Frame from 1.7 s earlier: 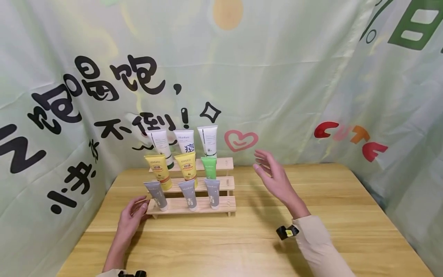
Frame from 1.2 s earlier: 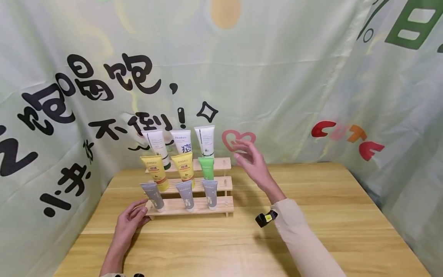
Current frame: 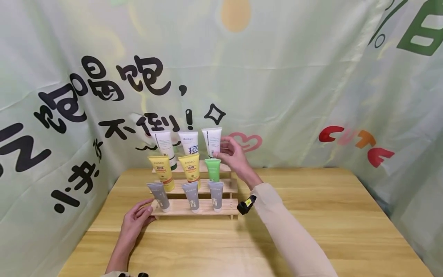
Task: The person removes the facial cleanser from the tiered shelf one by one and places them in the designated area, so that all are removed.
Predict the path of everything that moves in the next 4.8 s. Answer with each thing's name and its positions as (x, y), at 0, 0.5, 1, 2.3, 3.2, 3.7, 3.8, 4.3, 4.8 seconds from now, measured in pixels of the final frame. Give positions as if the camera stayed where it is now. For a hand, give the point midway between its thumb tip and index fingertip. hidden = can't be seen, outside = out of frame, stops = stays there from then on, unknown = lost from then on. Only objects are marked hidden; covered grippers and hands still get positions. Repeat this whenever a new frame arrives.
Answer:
white cleanser tube with green cap: (213, 145) (214, 145) (222, 147) (244, 162) (249, 168) (252, 170) (252, 171) (251, 174) (249, 179)
right hand: (220, 147) (220, 147) (228, 148) (251, 162) (257, 169) (259, 172) (260, 172) (259, 175) (255, 178)

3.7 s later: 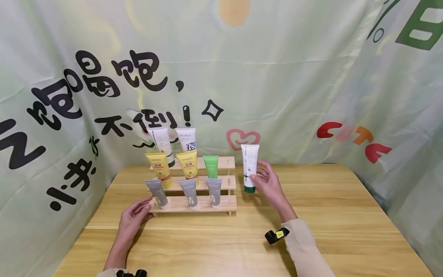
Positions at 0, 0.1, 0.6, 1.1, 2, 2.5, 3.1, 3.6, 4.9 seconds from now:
white cleanser tube with green cap: (250, 167) (250, 167) (249, 170) (247, 176) (249, 181) stops
right hand: (257, 168) (258, 169) (257, 172) (253, 175) (256, 178) (257, 179) (258, 177) (259, 171) (224, 143)

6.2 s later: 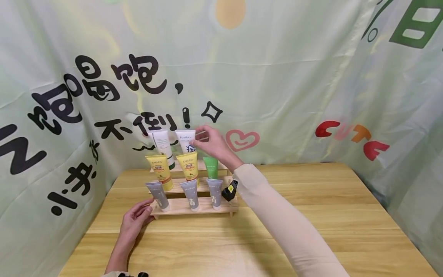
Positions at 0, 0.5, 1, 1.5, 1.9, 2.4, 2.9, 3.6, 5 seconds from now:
white cleanser tube with blue band: (188, 145) (188, 145) (193, 144) (203, 137) (217, 136) (228, 147) (241, 156) (248, 163) (266, 172)
right hand: (195, 138) (194, 141) (199, 139) (211, 130) (224, 127) (233, 134) (247, 141) (253, 159) (274, 169)

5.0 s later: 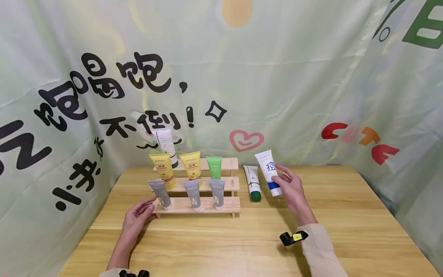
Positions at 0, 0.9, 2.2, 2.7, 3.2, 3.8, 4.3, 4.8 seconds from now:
white cleanser tube with blue band: (270, 173) (271, 180) stops
right hand: (278, 171) (278, 176) (278, 177) (278, 177) (281, 178) (282, 175) (278, 169) (258, 165)

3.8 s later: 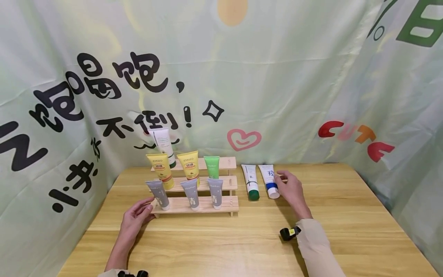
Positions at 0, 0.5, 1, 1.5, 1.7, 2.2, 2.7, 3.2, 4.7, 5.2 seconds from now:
white cleanser tube with green cap: (165, 147) (165, 147) (165, 147) (165, 147) (165, 147) (165, 147) (165, 147) (165, 147) (174, 122) (192, 118)
right hand: (280, 174) (276, 168) (256, 164) (230, 151) (217, 146) (187, 137) (170, 130) (165, 132) (179, 113) (199, 102)

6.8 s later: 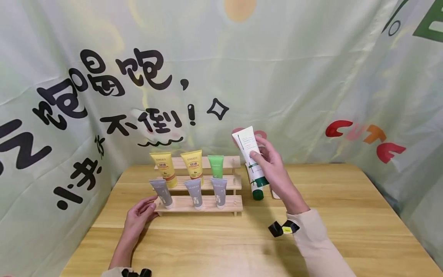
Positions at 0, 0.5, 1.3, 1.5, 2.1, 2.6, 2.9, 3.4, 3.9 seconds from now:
white cleanser tube with green cap: (251, 157) (267, 165) (285, 168) (288, 169) (294, 173) (295, 177) (294, 179) stops
right hand: (256, 144) (274, 154) (292, 163) (296, 164) (301, 169) (302, 173) (300, 175) (304, 176) (305, 178)

